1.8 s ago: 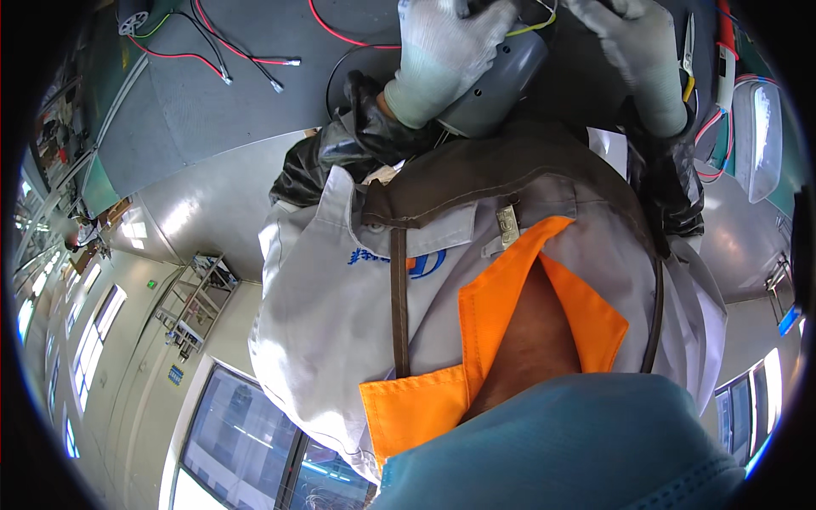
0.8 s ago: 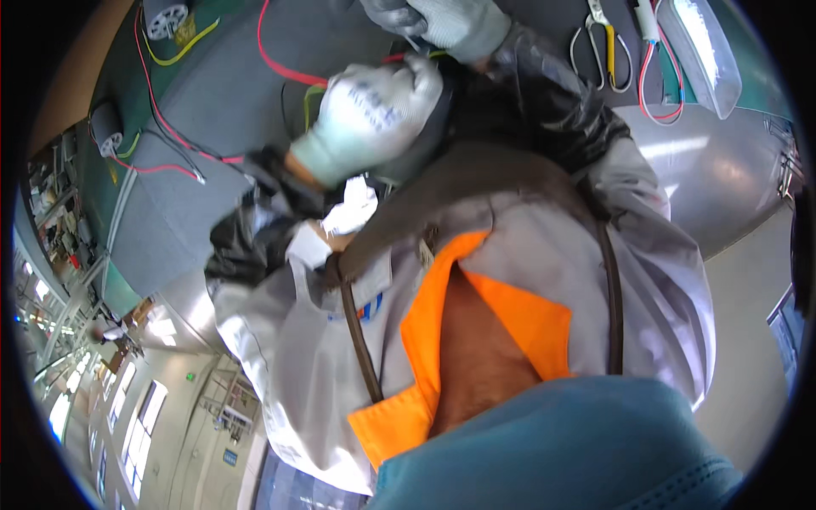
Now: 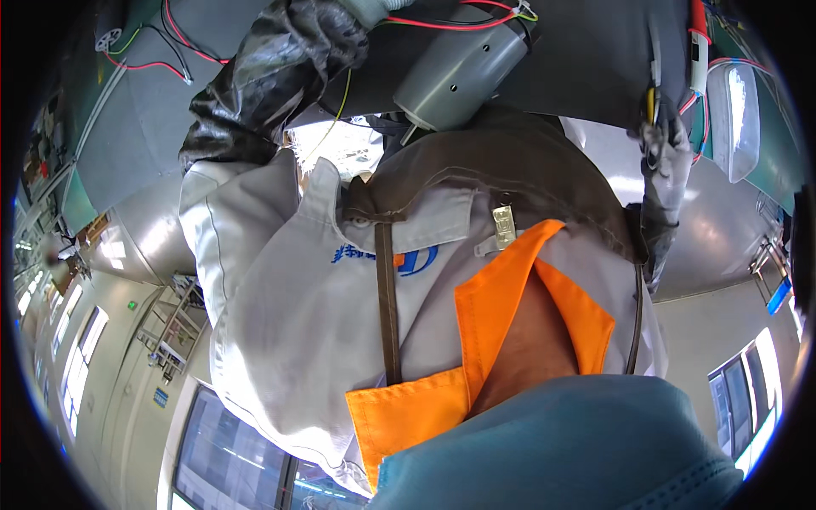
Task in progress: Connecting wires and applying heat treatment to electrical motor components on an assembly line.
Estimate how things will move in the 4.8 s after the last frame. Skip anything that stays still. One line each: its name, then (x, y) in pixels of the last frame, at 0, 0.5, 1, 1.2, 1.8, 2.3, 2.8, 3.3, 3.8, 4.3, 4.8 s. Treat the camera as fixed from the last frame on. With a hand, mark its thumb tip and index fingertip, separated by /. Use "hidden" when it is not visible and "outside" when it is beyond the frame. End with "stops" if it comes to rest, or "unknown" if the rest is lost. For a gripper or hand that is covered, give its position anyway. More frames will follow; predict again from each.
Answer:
scissors with yellow handle: (654, 79) (573, 52) (629, 58) stops
red and white test probe: (699, 41) (699, 41) (699, 41) (699, 41) (699, 41) (699, 41) (699, 41) (699, 41) outside outside (666, 3)
blue test lead with clip: hidden hidden outside outside outside (639, 46) (637, 49) (619, 30) (589, 12) (594, 15) (581, 14)
left hand: outside outside (453, 72)/(442, 11) outside (329, 103)/(352, 87) outside outside outside outside outside outside
right hand: (642, 121)/(645, 90) (567, 85)/(573, 49) (512, 49)/(499, 51) outside outside outside outside outside outside outside (664, 47)/(679, 20)

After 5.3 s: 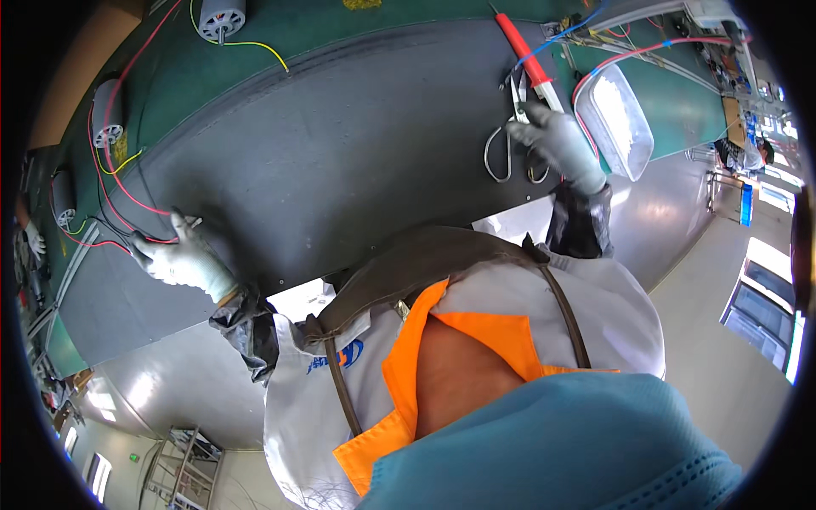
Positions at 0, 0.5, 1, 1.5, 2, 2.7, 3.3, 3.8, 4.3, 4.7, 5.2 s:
gray cylindrical motor with wires: hidden hidden hidden (424, 14) (379, 162) (321, 153) (348, 189) (355, 191) (381, 196) (372, 210) (387, 200)
left hand: (177, 198)/(145, 216) (360, 63)/(344, 30) (373, 53)/(356, 21) (332, 39)/(305, 13) (344, 135)/(334, 104) (299, 117)/(286, 147) (339, 129)/(321, 138) (348, 136)/(320, 148) (354, 149)/(337, 188) (343, 157)/(350, 179) (371, 149)/(370, 133)
right hand: (499, 122)/(503, 103) outside outside (418, 36)/(417, 15) (391, 99)/(369, 77) (330, 304)/(319, 280) (608, 75)/(608, 75) (616, 72)/(615, 67) (460, 136)/(445, 125) (387, 185)/(371, 169) (403, 115)/(392, 93)

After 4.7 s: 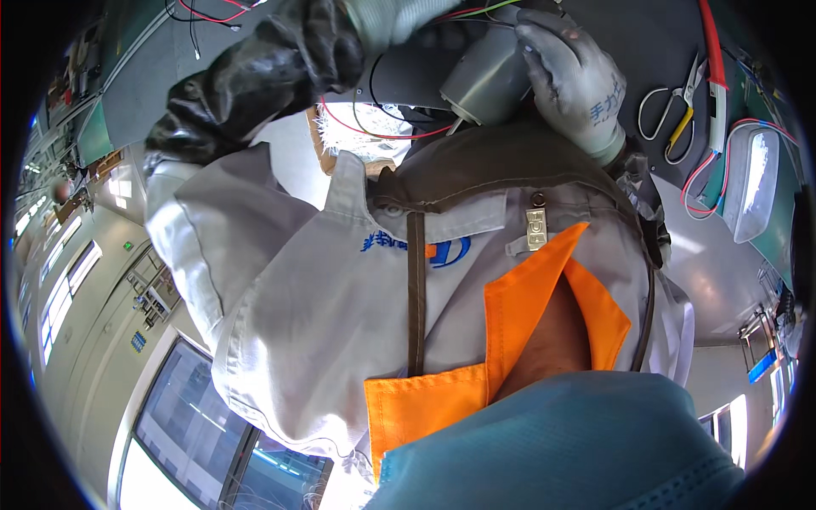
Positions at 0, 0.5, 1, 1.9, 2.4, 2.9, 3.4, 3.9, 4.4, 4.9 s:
gray cylindrical motor with wires: (491, 71) (511, 74) (508, 85) (514, 93) (514, 90) (494, 99) (511, 85) (518, 87) (518, 87) hidden
scissors with yellow handle: (681, 105) (681, 105) (681, 105) (681, 105) (681, 105) (681, 105) (671, 119) (639, 108) (674, 112) (674, 108)
white cable tie: hidden (563, 23) (577, 34) (599, 54) (596, 44) (595, 48) (594, 54) (593, 59) (594, 52) hidden
left hand: outside/(489, 20) (528, 9)/outside (566, 17)/(573, 13) (567, 27)/(582, 7) (568, 54)/(570, 45) (540, 71)/(565, 58) (611, 46)/(616, 43) outside (353, 63)/(475, 52) unknown
right hand: (530, 49)/(523, 19) outside (615, 37)/(607, 1) (621, 63)/(619, 57) (645, 34)/(636, 30) outside (648, 159)/(676, 132) (653, 141)/(647, 95) (659, 112)/(676, 98) outside

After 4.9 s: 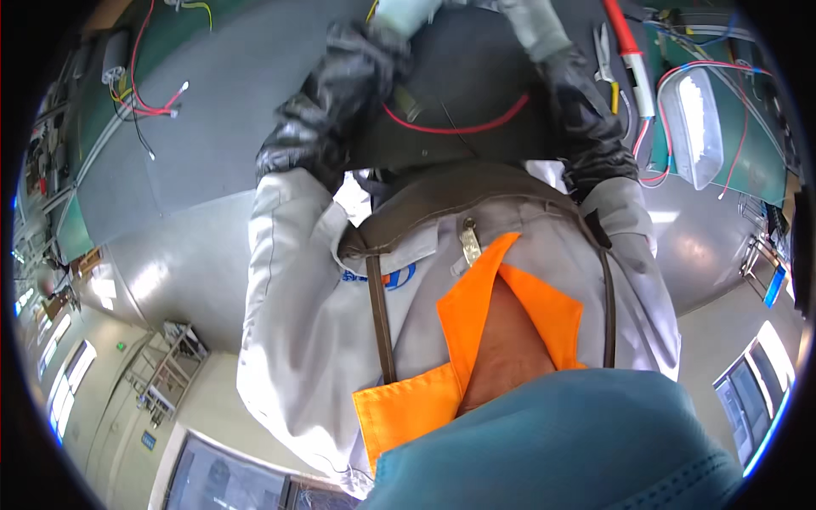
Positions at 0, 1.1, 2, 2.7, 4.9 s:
red and white test probe: (630, 54) (630, 54) (630, 54) outside hidden
blue test lead with clip: (714, 36) (581, 96) (559, 57) (547, 61) hidden
left hand: outside (436, 14)/(458, 21) (452, 20)/(470, 13) (436, 5)/(459, 6) outside
right hand: outside (518, 59)/(511, 18) (559, 42)/outside outside outside

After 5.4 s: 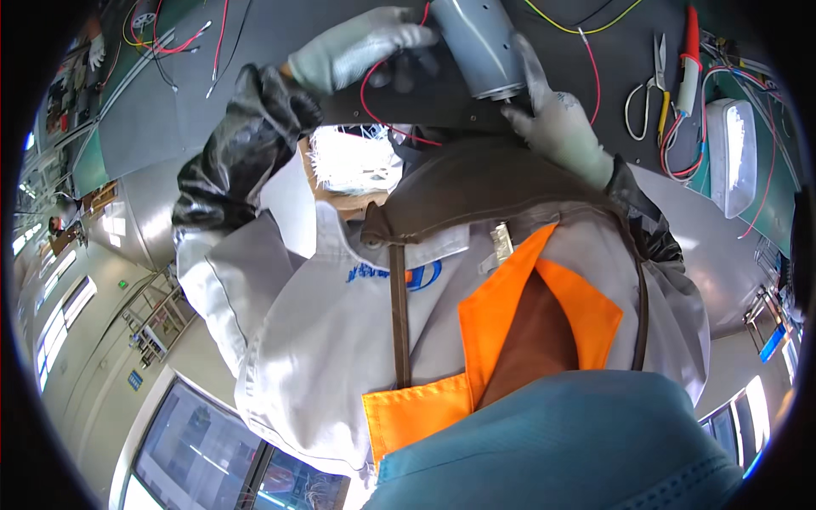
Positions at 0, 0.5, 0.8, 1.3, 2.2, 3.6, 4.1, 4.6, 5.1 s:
gray cylindrical motor with wires: (479, 43) (447, 24) (441, 38) (462, 64) (466, 71) (455, 95) (474, 90) (480, 96) (495, 99)
white cable tie: hidden hidden hidden hidden (769, 132) (451, 46) (511, 31) (522, 43) (542, 44)
left hand: (440, 28)/(437, 51) (392, 13)/(412, 17) outside/(387, 30) outside/(417, 18) (454, 1)/(418, 20) (442, 11)/(423, 53) (480, 18)/(482, 12) (497, 34)/(501, 30) (508, 25)/(516, 16)
right hand: (513, 101)/(517, 41) (394, 101)/(392, 91) (342, 201)/(315, 195) (746, 136)/(748, 136) (765, 145)/(764, 140) (491, 70)/(468, 52) (530, 23)/(513, 8) (549, 18)/outside (554, 23)/(548, 19)

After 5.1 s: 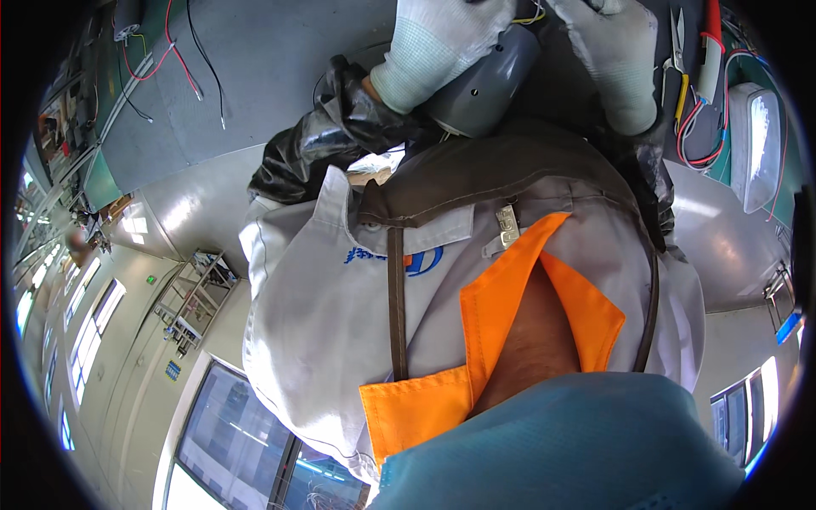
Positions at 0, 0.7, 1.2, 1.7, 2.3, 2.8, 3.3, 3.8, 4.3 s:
scissors with yellow handle: (677, 66) (677, 66) (677, 66) (637, 89) (608, 73) (648, 51) stops
left hand: outside (514, 19)/(508, 13) (479, 45)/(490, 15) outside outside (343, 165)/(375, 71) outside (337, 90)/(357, 74) outside
right hand: outside outside outside (637, 150)/(657, 109) (594, 85)/(590, 38) (615, 79)/(613, 70) outside unknown

